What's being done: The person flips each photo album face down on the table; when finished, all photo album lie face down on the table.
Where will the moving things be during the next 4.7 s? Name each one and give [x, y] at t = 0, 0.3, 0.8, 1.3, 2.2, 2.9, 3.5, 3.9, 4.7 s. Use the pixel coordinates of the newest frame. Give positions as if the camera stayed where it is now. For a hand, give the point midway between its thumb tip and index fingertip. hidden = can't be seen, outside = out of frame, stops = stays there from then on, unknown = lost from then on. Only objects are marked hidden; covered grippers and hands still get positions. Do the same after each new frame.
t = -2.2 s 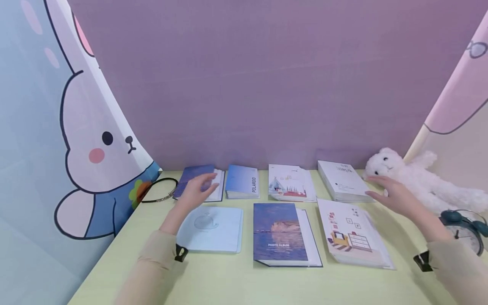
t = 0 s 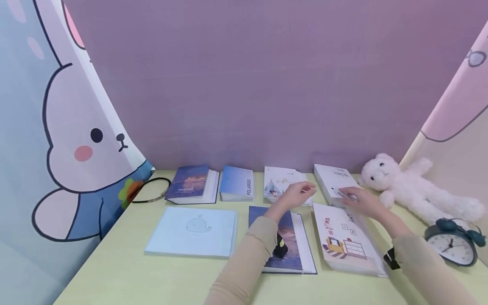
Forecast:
white photo album with small black print: [336, 183] [336, 183] [337, 183] [336, 182] [334, 180] [335, 175] [337, 173] [340, 174] [338, 179]
left hand: [315, 188] [321, 195] [326, 197] [324, 199] [327, 191] [328, 181] [335, 180] [338, 184] [328, 199]
right hand: [340, 195] [339, 197] [337, 197] [333, 199] [339, 191] [343, 182] [348, 176] [351, 172] [358, 180]

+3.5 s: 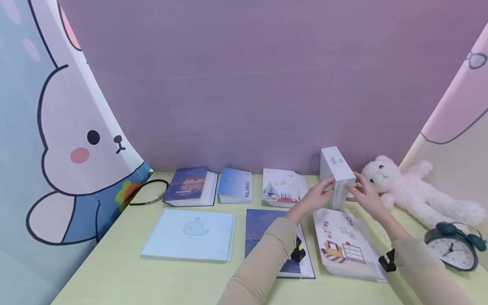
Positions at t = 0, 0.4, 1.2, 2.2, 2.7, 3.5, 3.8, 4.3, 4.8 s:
white photo album with small black print: [335, 175] [339, 177] [337, 182] [338, 187] stops
left hand: [334, 183] [336, 187] [327, 201] [321, 204] [320, 201] [322, 200] [322, 194] [304, 186] [286, 182]
right hand: [347, 178] [350, 174] [357, 182] [361, 195] [360, 196] [361, 195] [354, 186] [330, 178] [307, 176]

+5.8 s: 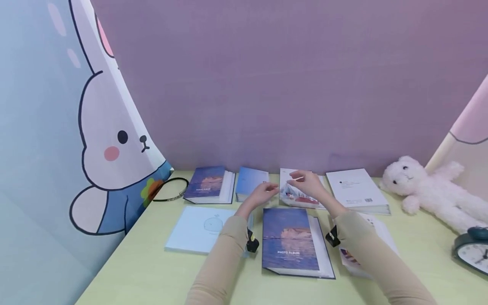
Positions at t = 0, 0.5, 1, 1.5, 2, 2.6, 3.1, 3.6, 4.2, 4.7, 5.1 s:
white photo album with sailboat illustration: [302, 188] [302, 188] [302, 188] [302, 187] [303, 187] [298, 183] [297, 179] [296, 178] [296, 175] [299, 175] [302, 175]
left hand: [277, 188] [278, 193] [279, 193] [280, 194] [282, 195] [281, 186] [283, 177] [285, 174] [290, 171] [293, 174] [297, 173]
right hand: [289, 178] [289, 188] [303, 192] [304, 201] [303, 200] [298, 194] [295, 187] [291, 180] [296, 170] [301, 171] [305, 167]

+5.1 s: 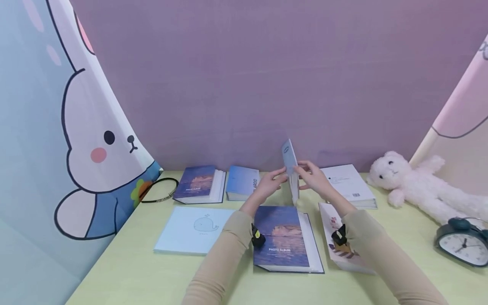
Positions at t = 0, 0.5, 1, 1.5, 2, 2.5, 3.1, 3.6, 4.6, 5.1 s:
white photo album with sailboat illustration: [291, 172] [294, 172] [291, 177] [291, 180] [290, 182] stops
left hand: [286, 171] [289, 176] [287, 188] [278, 193] [272, 196] [268, 199] [268, 197] [269, 197] [269, 196] [268, 193]
right hand: [294, 164] [302, 164] [308, 172] [311, 179] [309, 184] [311, 190] [308, 196] [307, 197] [306, 194] [304, 189]

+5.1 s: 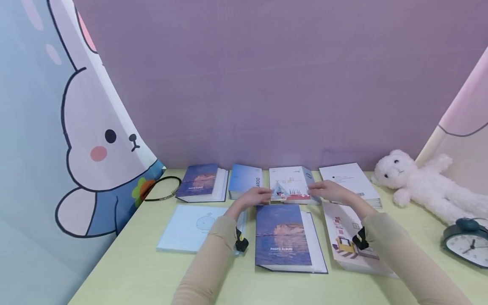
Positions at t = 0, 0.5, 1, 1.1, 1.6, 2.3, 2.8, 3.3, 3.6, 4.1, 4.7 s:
left hand: [271, 192] [259, 176] [239, 172] [235, 173] [224, 181] [228, 196] [228, 198] [228, 195] [229, 191] [227, 182] [233, 175]
right hand: [308, 189] [297, 178] [273, 170] [269, 169] [250, 174] [246, 189] [245, 196] [245, 192] [246, 191] [244, 187] [244, 175]

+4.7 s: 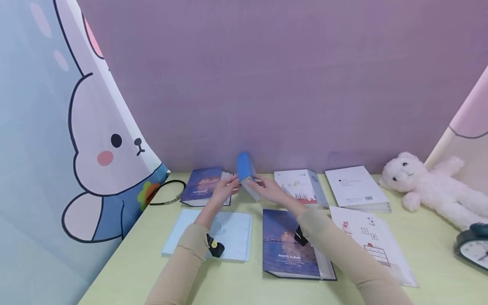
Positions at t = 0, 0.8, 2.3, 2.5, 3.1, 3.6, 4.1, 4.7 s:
small blue Polaroid album: [249, 175] [253, 175] [255, 178] [254, 180] [251, 186] stops
left hand: [237, 178] [246, 179] [245, 190] [242, 193] [237, 196] stops
right hand: [249, 179] [258, 175] [259, 175] [259, 177] [262, 195] stops

